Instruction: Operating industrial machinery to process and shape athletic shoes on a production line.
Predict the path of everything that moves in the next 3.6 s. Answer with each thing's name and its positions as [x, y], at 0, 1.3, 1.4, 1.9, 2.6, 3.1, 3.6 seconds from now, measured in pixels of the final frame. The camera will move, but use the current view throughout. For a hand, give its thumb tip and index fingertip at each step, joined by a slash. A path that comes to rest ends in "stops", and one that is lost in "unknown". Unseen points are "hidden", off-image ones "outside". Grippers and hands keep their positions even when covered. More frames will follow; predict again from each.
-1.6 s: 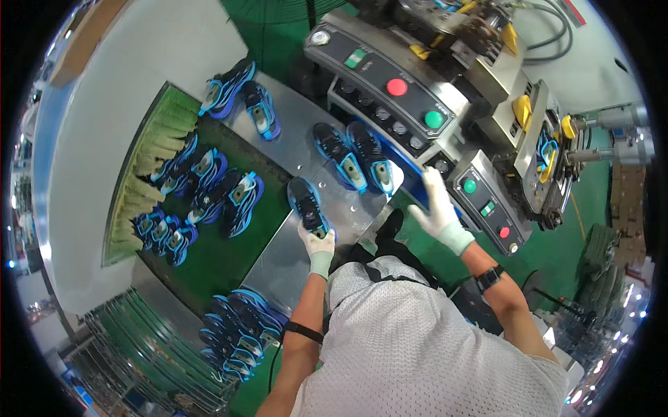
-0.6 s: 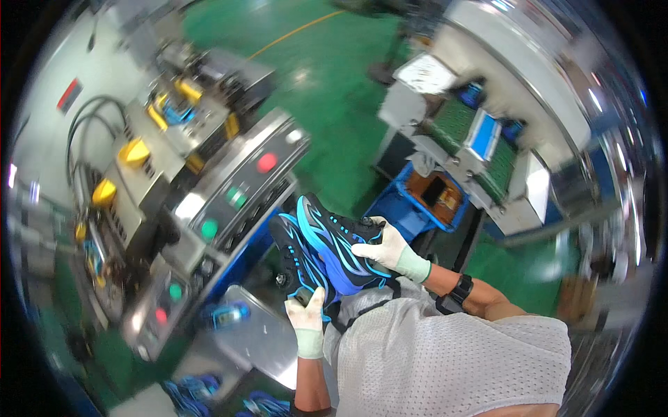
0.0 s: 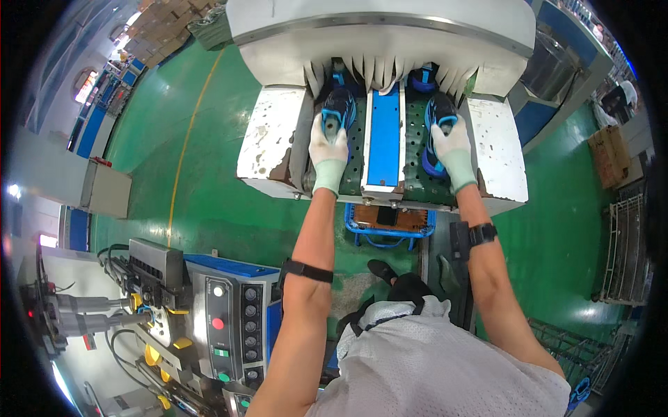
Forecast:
black and blue athletic shoe: hidden outside outside outside [204, 364] [183, 396] [173, 371]
black and blue athletic shoe: outside outside outside outside [189, 396] outside [327, 416]
left hand: [341, 130]/[318, 114] outside outside outside [183, 391]/[180, 399] outside [336, 408]/outside
right hand: [434, 126]/[455, 118] [303, 349]/[292, 339] [303, 388]/[288, 382] outside [210, 377]/[208, 358] [180, 400]/[182, 398] [183, 384]/[183, 386]

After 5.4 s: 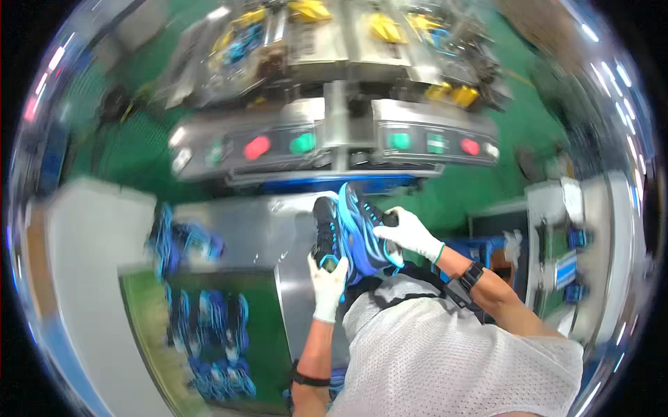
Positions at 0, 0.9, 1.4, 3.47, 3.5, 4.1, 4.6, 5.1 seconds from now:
black and blue athletic shoe: [366, 231] [547, 299] [565, 296] stops
black and blue athletic shoe: [330, 234] [561, 233] [567, 242] [567, 242] [567, 242] [567, 242] hidden hidden
black and blue athletic shoe: [443, 39] [443, 39] [443, 39] [417, 64] [410, 60] [427, 73] [313, 255] [288, 250]
black and blue athletic shoe: [240, 379] [240, 379] [240, 379] [479, 191] [479, 194] [476, 94] [406, 67] [437, 43]
left hand: [347, 260]/[318, 247] [559, 244]/[567, 228] [384, 239]/[378, 239] [424, 64]/[402, 51] [421, 64]/[398, 50] [411, 83]/[400, 75] [311, 281]/[288, 279] [316, 259]/[290, 260]
right hand: [376, 232]/[388, 215] [559, 295]/[558, 306] [479, 237]/[484, 219] [507, 202]/[498, 194] [507, 206]/[498, 198] [489, 101]/[481, 98] [400, 65]/[407, 64] [387, 170]/[380, 135]

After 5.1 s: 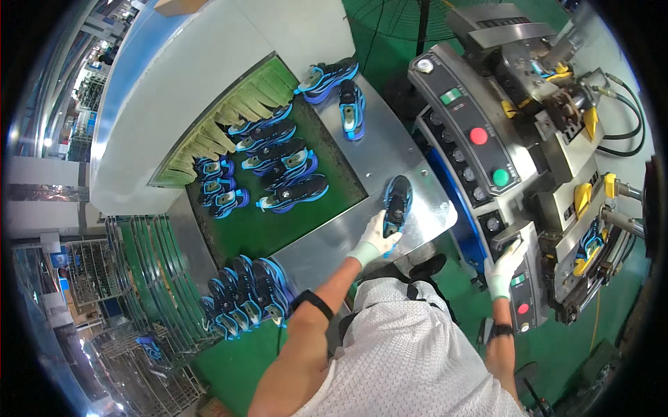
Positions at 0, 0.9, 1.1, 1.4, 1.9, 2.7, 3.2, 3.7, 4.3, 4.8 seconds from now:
black and blue athletic shoe: [543, 71] [543, 71] [543, 71] [543, 71] [543, 71] [543, 71] [535, 87] [520, 74] [341, 219] [350, 224]
black and blue athletic shoe: [293, 193] [361, 206] [402, 227] [529, 223] [568, 227] [567, 218] [578, 234] [577, 161] [523, 87] [532, 78]
left hand: [397, 234]/[383, 212] [355, 224]/[352, 196] [391, 199]/[403, 187] [478, 153]/[476, 128] [506, 72]/[496, 51] [513, 75]/[502, 55] [516, 86]/[508, 71] [479, 64]/[471, 70] [321, 235]/[311, 231] [355, 253]/[335, 241]
right hand: [494, 257]/[520, 238] [427, 243]/[428, 232] [426, 250]/[405, 236] [523, 256]/[510, 227] [546, 264]/[547, 240] [552, 254]/[551, 229] [562, 270]/[566, 248] [571, 188]/[565, 177] [517, 84]/[521, 90] [482, 136]/[501, 111]

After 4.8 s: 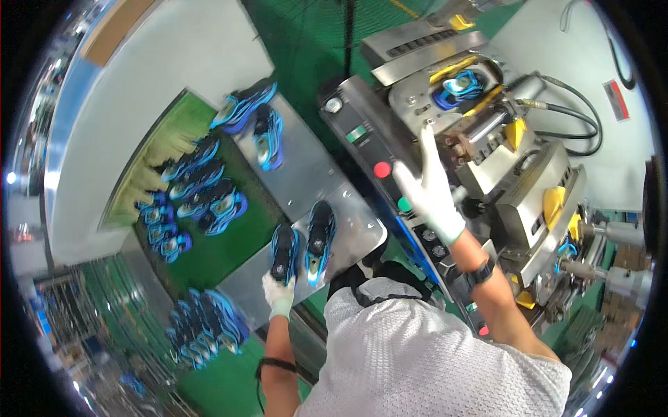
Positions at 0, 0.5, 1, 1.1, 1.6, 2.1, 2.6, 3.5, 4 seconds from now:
black and blue athletic shoe: [284, 253] [293, 248] [303, 243] [324, 250] [423, 410] outside stops
black and blue athletic shoe: [318, 241] [322, 241] [340, 264] [355, 282] outside outside outside stops
black and blue athletic shoe: [175, 246] [175, 246] [175, 246] [175, 246] [175, 246] [175, 246] [175, 246] [180, 253] [267, 259]
left hand: [294, 279]/[274, 270] [302, 275]/[284, 258] [302, 268]/[294, 255] [315, 275]/[306, 265] [404, 404]/[416, 394] outside [327, 270]/[325, 263] [175, 253]/[170, 255] [286, 276]/[281, 265]
right hand: [403, 161]/[428, 129] [326, 250]/[347, 222] [345, 268]/[368, 253] [356, 286]/[378, 272] outside outside [395, 360]/[405, 350] [342, 268]/[347, 252] [296, 284]/[298, 257]

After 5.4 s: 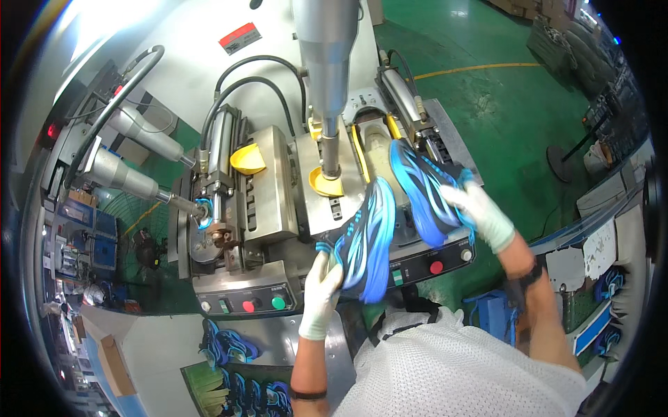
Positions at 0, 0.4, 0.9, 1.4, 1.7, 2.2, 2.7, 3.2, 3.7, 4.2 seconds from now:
black and blue athletic shoe: [362, 240] [319, 364] [313, 340] [318, 348] stops
black and blue athletic shoe: [205, 213] [205, 213] [205, 213] [205, 213] [205, 213] [205, 213] [205, 213] [205, 213] [236, 212] [238, 210]
black and blue athletic shoe: [430, 193] [391, 157] [384, 147] stops
black and blue athletic shoe: [279, 398] [279, 398] [279, 398] [279, 398] [288, 389] [281, 390] [335, 290] [349, 259] [350, 256] [342, 247]
left hand: [343, 268]/[339, 245] [315, 385]/[303, 378] [340, 345]/[318, 348] [284, 401]/[269, 398] [301, 393]/[284, 395] [293, 393]/[276, 381] [209, 280]/[193, 271] [213, 250]/[196, 245] [234, 223]/[217, 220] [223, 217]/[224, 224]
right hand: [446, 191]/[441, 189] [383, 155]/[395, 150] [366, 260]/[356, 235] [407, 309]/[401, 283] [384, 349]/[381, 325] [297, 394]/[283, 379] [363, 306]/[349, 285] [382, 278]/[363, 264] [379, 282]/[367, 260] [350, 272]/[352, 243]

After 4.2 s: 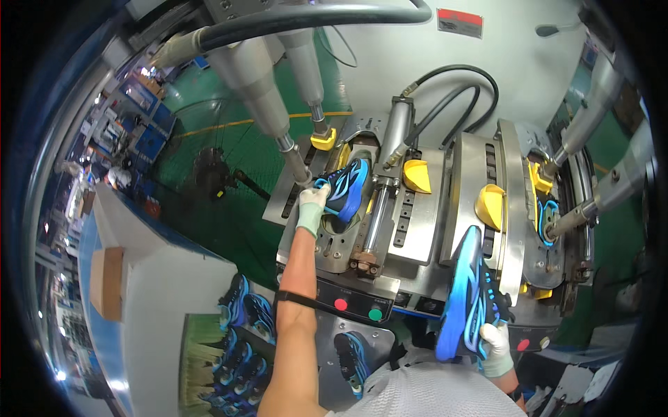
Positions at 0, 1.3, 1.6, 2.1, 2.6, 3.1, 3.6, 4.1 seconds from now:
black and blue athletic shoe: [353, 362] [353, 362] [353, 362] [342, 355] [429, 395] hidden hidden hidden
black and blue athletic shoe: [343, 189] [318, 383] [312, 378] [317, 371] [407, 383] outside hidden hidden
black and blue athletic shoe: [472, 297] [335, 206] [331, 186] stops
left hand: [321, 187]/[315, 194] [346, 388]/[329, 393] [343, 382]/[324, 380] [346, 379]/[323, 372] [397, 393]/[393, 375] outside/[551, 408] unknown
right hand: [478, 328]/[480, 297] [312, 198]/[321, 183] [388, 314]/[367, 297] [347, 356]/[354, 340] [431, 397]/[449, 379] unknown

